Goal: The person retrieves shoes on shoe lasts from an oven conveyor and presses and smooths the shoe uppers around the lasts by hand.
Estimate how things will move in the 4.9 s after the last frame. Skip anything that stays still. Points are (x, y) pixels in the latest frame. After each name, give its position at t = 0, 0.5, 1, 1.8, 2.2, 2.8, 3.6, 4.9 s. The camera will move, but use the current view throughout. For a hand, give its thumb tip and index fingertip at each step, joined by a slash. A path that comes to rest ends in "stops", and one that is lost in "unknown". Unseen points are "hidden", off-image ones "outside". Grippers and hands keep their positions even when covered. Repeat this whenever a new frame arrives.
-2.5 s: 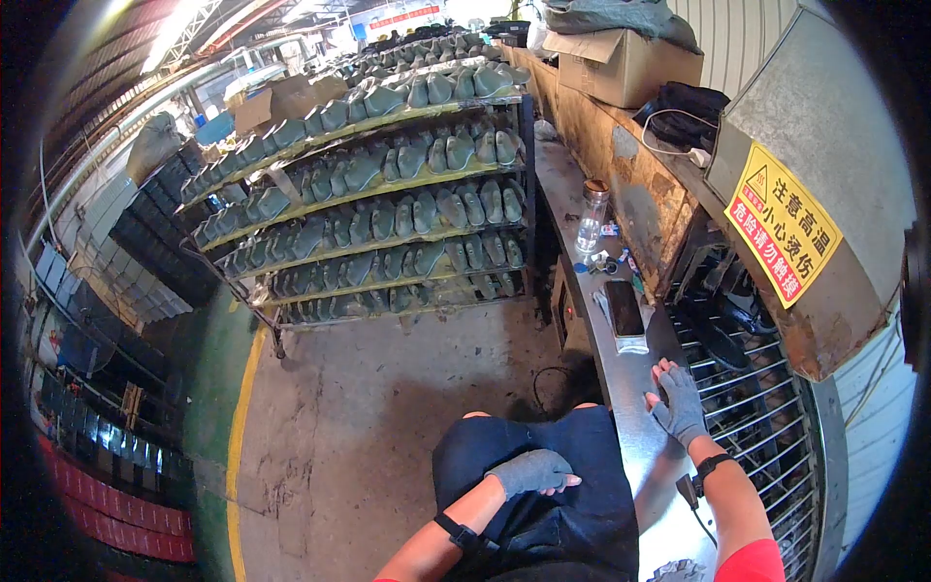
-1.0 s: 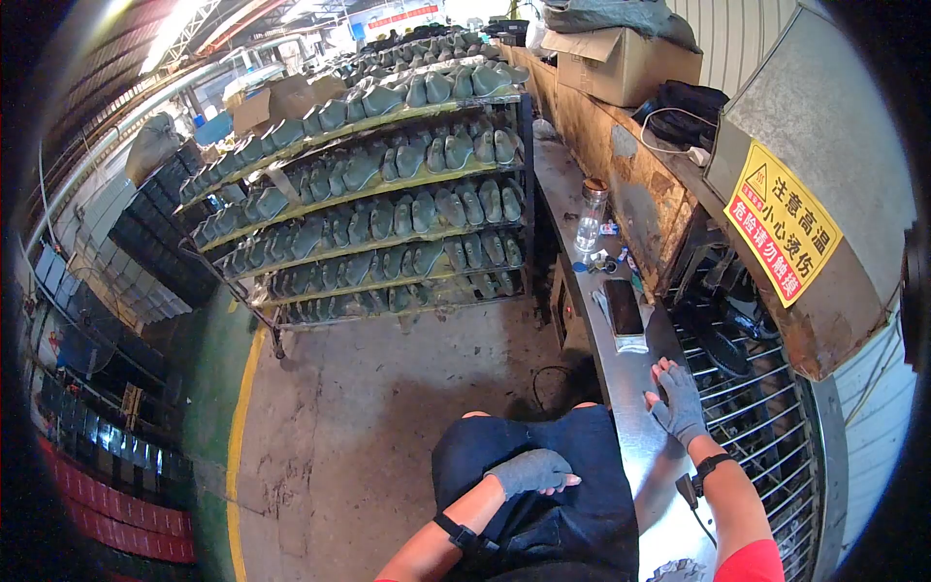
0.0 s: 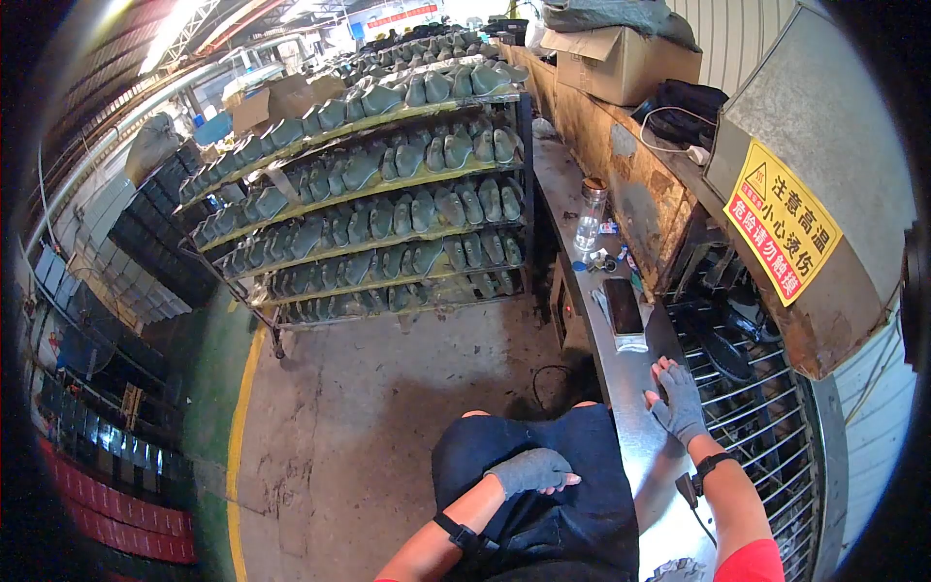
black rubber shoe sole: (724, 356) (724, 356) (724, 356) (713, 447) hidden (581, 457) (594, 461) (577, 494)
glossy black shoe upper on green last: (751, 324) (751, 324) (751, 324) (751, 324) (751, 324) (745, 362) (740, 384) (622, 489)
left hand: (579, 479)/(557, 490) (579, 480)/(558, 490) (579, 481)/(558, 491) (572, 474)/(566, 470) (618, 498)/(642, 465) (576, 487)/(575, 491) (569, 489)/(578, 491) (580, 424)/(582, 403)
right hand: (650, 397)/(658, 367) (651, 397)/(658, 367) (698, 367)/(717, 342) (709, 389)/(715, 392) (684, 459)/(666, 464) (733, 339)/(739, 315) (752, 443)/(740, 425) (644, 480)/(601, 488)

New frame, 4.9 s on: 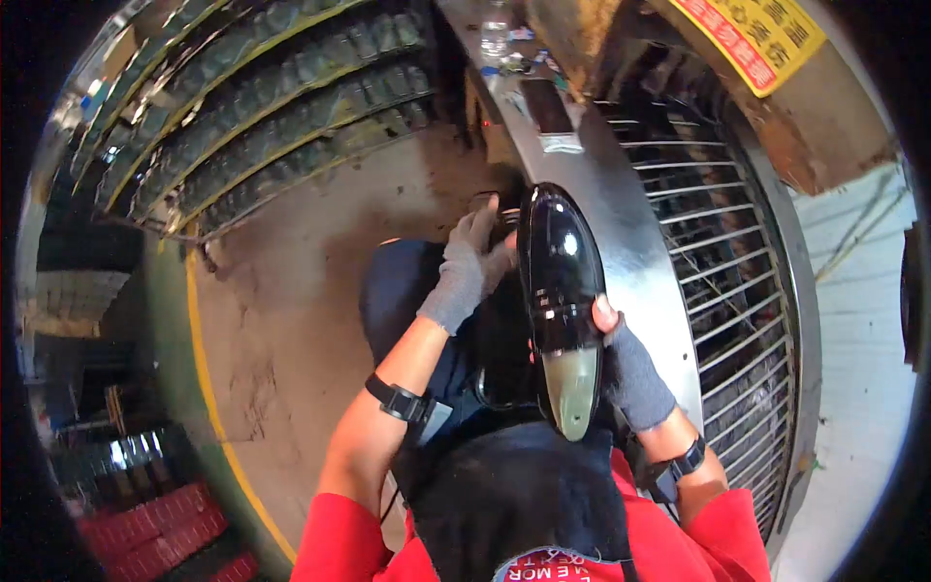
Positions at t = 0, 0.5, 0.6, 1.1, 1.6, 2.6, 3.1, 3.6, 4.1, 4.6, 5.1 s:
black rubber shoe sole: (502, 320) (484, 308) (479, 303) (461, 310) (451, 319) (453, 268) (509, 309) (512, 313) (512, 387) (500, 386) (545, 264)
glossy black shoe upper on green last: (561, 303) (618, 297) (598, 297) (514, 318) (503, 322) (469, 334) (561, 303) (551, 319) (558, 388) (548, 383) (499, 270)
left hand: (506, 233)/(506, 209) (441, 219)/(485, 205) (427, 208)/(478, 193) (419, 208)/(477, 190) (427, 244)/(478, 199) (413, 357)/(378, 240) (504, 273)/(518, 243) (517, 315)/(514, 271) (495, 312)/(523, 349) (487, 312)/(510, 327) (454, 248)/(488, 241)
right hand: (601, 299)/(547, 313) (662, 273)/(583, 299) (643, 275)/(560, 305) (556, 297)/(499, 321) (547, 299)/(503, 310) (578, 339)/(547, 327) (558, 341)/(547, 270) (533, 367)/(540, 282) (546, 446)/(548, 346) (532, 431)/(524, 341) (465, 477)/(459, 394)

